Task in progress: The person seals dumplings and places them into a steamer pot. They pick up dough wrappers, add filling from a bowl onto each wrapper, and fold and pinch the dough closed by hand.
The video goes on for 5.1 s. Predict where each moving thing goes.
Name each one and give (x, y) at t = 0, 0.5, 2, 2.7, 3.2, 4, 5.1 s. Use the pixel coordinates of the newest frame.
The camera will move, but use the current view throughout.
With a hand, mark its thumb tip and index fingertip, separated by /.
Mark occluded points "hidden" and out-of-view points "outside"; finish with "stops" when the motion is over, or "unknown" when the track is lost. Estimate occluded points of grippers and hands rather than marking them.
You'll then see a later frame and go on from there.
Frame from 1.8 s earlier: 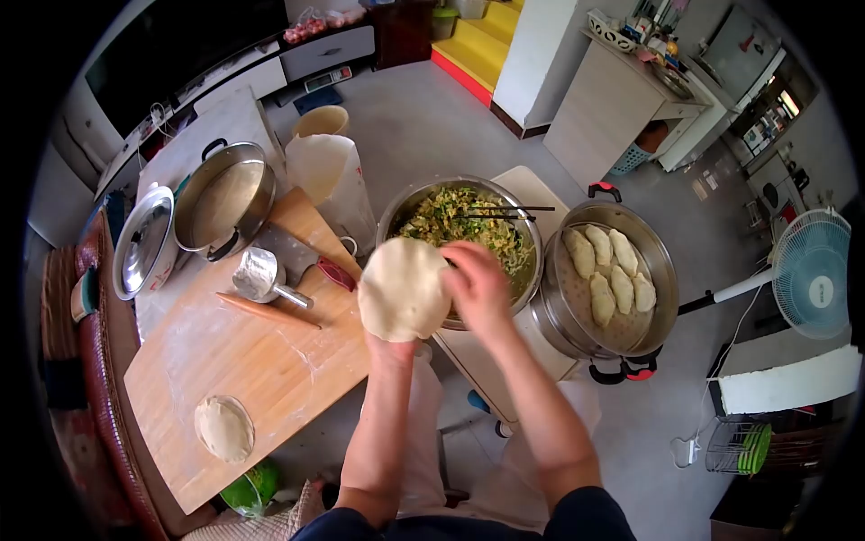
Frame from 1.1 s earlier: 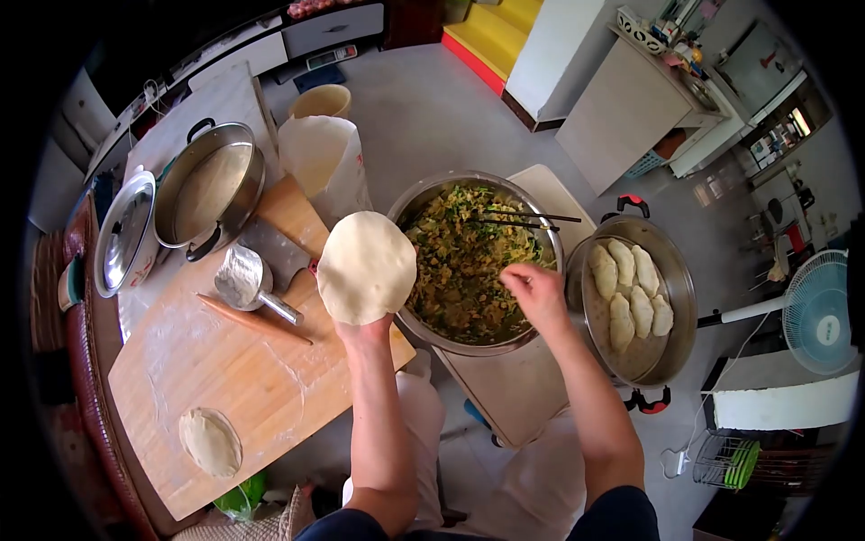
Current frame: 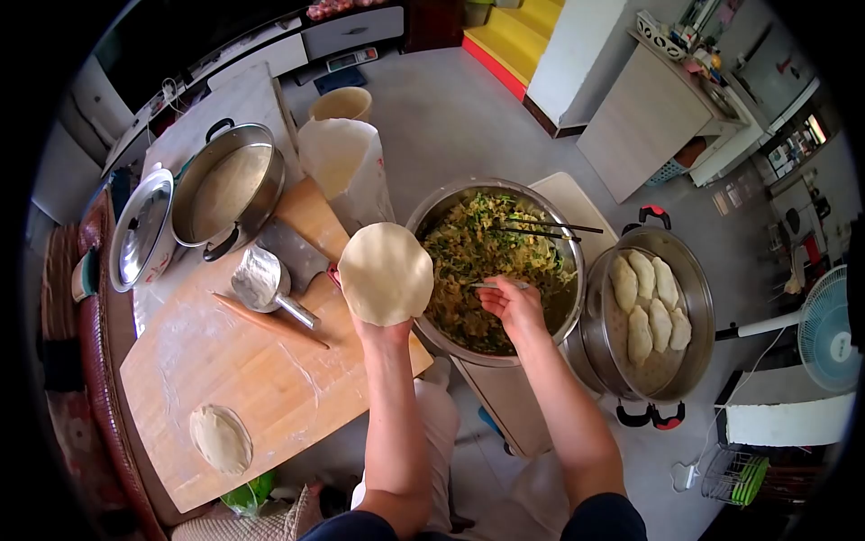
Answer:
round dough wrapper: (385, 275) (407, 270) (389, 272) (450, 278) (448, 274) (407, 271) (447, 272)
metal spoon: (484, 285) (509, 259) (484, 284) (519, 246) (478, 296) (495, 310) (500, 276)
left hand: (334, 274)/(365, 246) (359, 264)/(392, 236) (335, 269)/(373, 236) (395, 261)/(435, 234) (395, 260)/(435, 237) (353, 262)/(395, 231) (393, 258)/(437, 234)
right hand: (500, 276)/(487, 280) (539, 254)/(524, 256) (512, 279)/(500, 281) (560, 246)/(538, 243) (486, 322)/(484, 304) (500, 300)/(492, 305) (515, 293)/(513, 276)

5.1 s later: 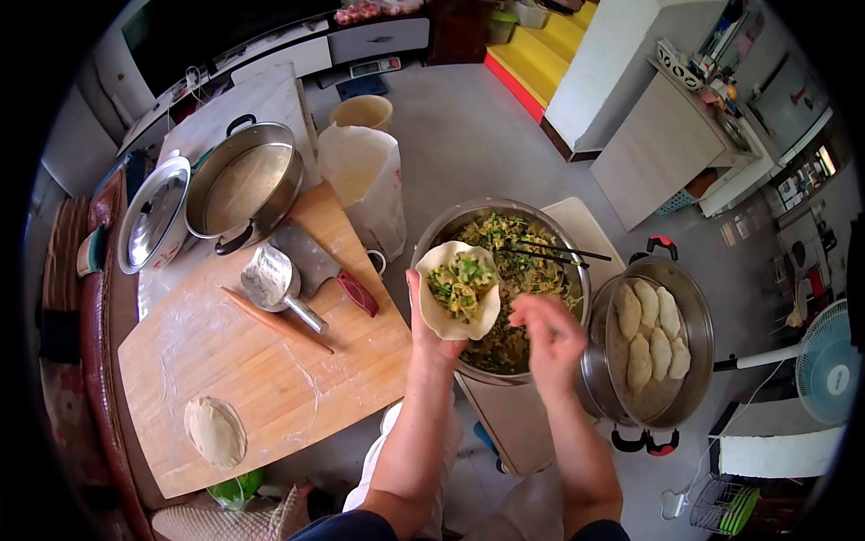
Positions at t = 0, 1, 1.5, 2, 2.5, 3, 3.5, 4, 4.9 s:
round dough wrapper: (458, 289) (419, 286) (415, 285) (415, 285) (444, 288) (425, 286) (434, 286) (453, 289) (476, 295)
metal spoon: (511, 298) (523, 326) (504, 321) (523, 302) (522, 292) (496, 325) (533, 290) (477, 326) (506, 370)
left hand: (406, 271)/(451, 251) (368, 271)/(410, 244) (362, 271)/(405, 244) (364, 273)/(404, 245) (393, 272)/(432, 247) (372, 272)/(416, 245) (379, 274)/(423, 249) (400, 271)/(450, 249) (422, 273)/(467, 255)
right hand: (523, 315)/(522, 298) (523, 319)/(518, 319) (529, 318)/(517, 319) (555, 306)/(541, 303) (562, 306)/(549, 298) (514, 316)/(504, 318) (572, 297)/(555, 291) (500, 352)/(496, 340) (523, 307)/(523, 291)

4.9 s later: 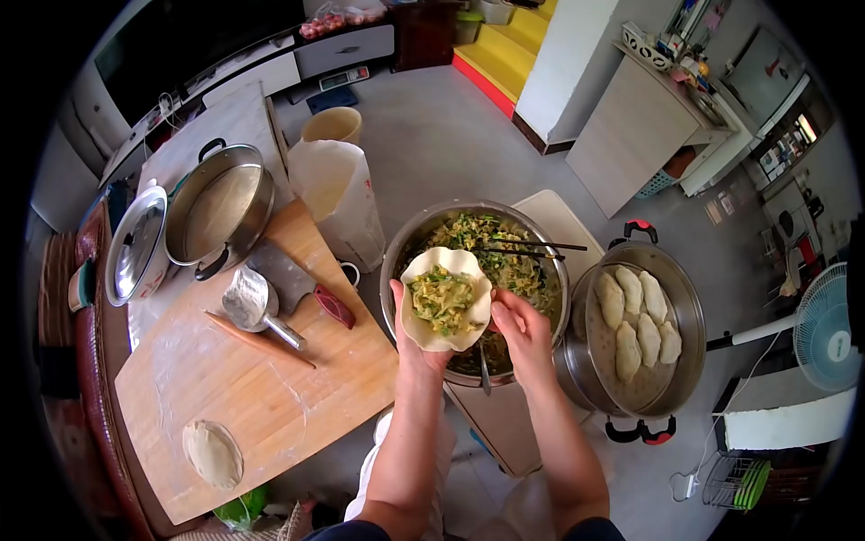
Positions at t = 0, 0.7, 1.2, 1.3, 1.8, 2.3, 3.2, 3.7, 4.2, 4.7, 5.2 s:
round dough wrapper: (446, 299) (465, 300) (466, 303) (463, 303) (470, 306) (476, 309) (490, 326) (491, 327) (491, 327) (491, 325) (528, 276)
left hand: (390, 282)/(433, 259) (412, 282)/(458, 261) stops
right hand: (494, 307)/(494, 290) (517, 307)/(507, 293) (486, 295)/(491, 289) (482, 290)/(488, 282) (499, 342)/(501, 332) (500, 328)/(507, 320) (505, 322)/(517, 307) (508, 327)/(510, 315) (509, 327)/(508, 306) (516, 318)/(511, 307) (559, 265)/(556, 253)

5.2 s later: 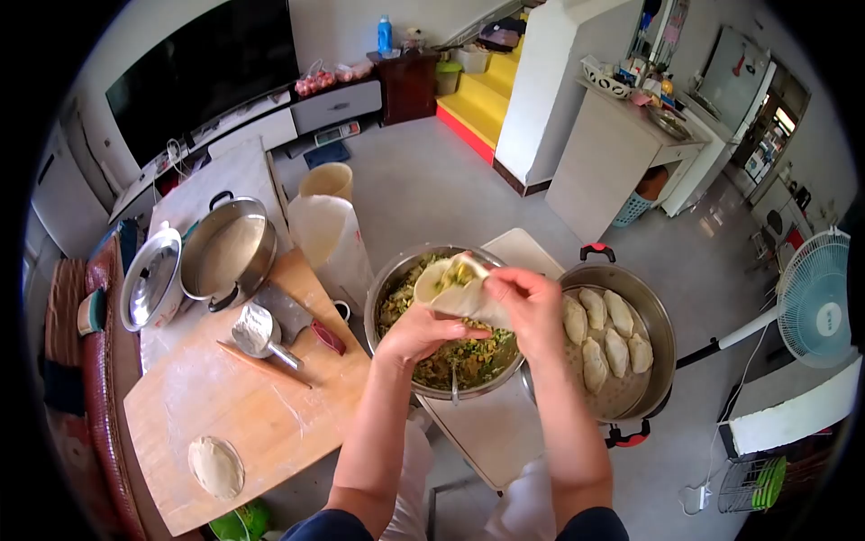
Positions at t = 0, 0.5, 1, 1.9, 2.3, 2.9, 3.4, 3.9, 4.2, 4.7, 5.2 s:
round dough wrapper: (462, 292) (448, 320) (451, 315) (452, 314) (453, 314) (465, 312) (470, 316) (483, 313) stops
left hand: (472, 330)/(474, 259) (468, 345)/(468, 303) (472, 337)/(468, 302) (474, 334)/(465, 295) (476, 335)/(467, 296) (472, 323)/(469, 292) (481, 348)/(480, 297) (471, 340)/(475, 299) (472, 332)/(471, 289) (450, 306)/(451, 291) (456, 304)/(467, 297)
right hand: (489, 282)/(489, 274) (468, 318)/(470, 310) (472, 320)/(469, 302) (472, 319)/(475, 301) (474, 316)/(477, 305) (468, 340)/(476, 281) (475, 338)/(474, 285) (489, 336)/(486, 285) stops

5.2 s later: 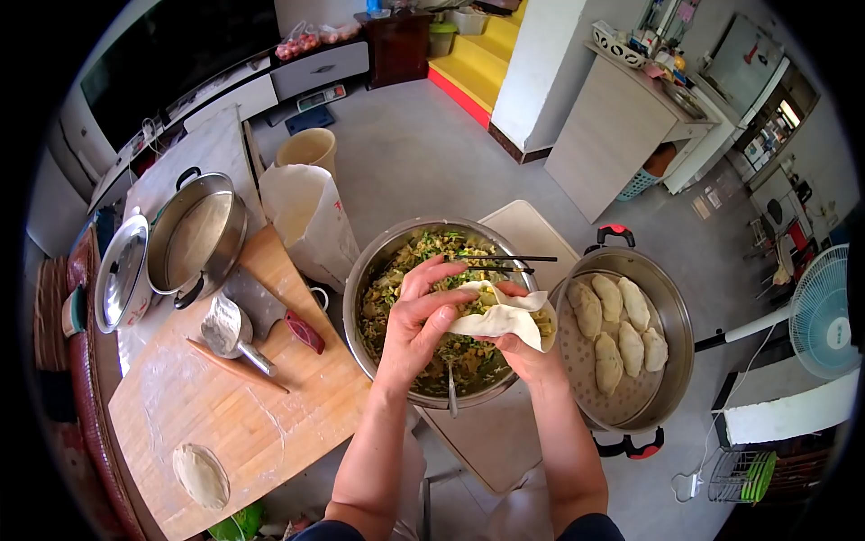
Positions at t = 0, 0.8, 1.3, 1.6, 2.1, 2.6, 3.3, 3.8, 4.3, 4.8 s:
left hand: (458, 310)/(472, 296) (448, 299)/(450, 292) (474, 341)/(464, 295) (492, 336)/(469, 283) (489, 332)/(486, 303) (485, 323)/(479, 303) (485, 320)/(488, 304) (483, 315)/(475, 287) (480, 317)/(477, 304) (486, 327)/(475, 300)

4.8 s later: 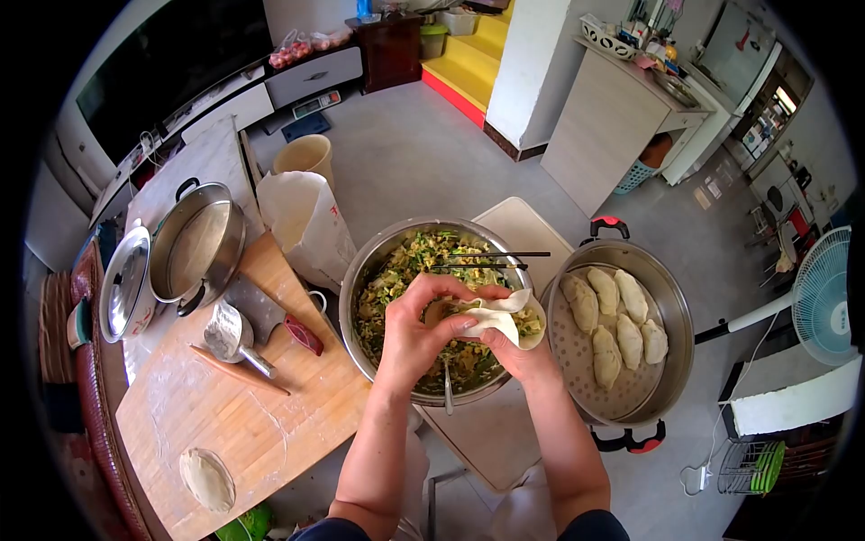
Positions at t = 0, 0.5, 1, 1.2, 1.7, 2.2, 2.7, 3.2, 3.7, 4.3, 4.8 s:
round dough wrapper: (496, 318) (498, 320) (497, 321) (496, 320) (500, 322) (495, 319) (498, 318) (487, 317) (476, 312) (453, 314) (441, 312)
left hand: (474, 322)/(462, 296) (480, 323)/(478, 293) (479, 319)/(487, 290) (483, 324)/(484, 292) (498, 342)/(495, 295) (486, 334)/(487, 309) (492, 326)/(489, 296) (484, 371)/(481, 269) (480, 349)/(478, 280) (465, 345)/(454, 286) (450, 339)/(437, 280)
right hand: (487, 333)/(482, 289) (486, 334)/(478, 291) (485, 338)/(475, 293) (481, 337)/(476, 292) (478, 339)/(479, 299) (476, 341)/(475, 296) (475, 336)/(475, 299) (492, 333)/(490, 292) (477, 334)/(486, 289) (470, 342)/(491, 275) (498, 330)/(504, 292)

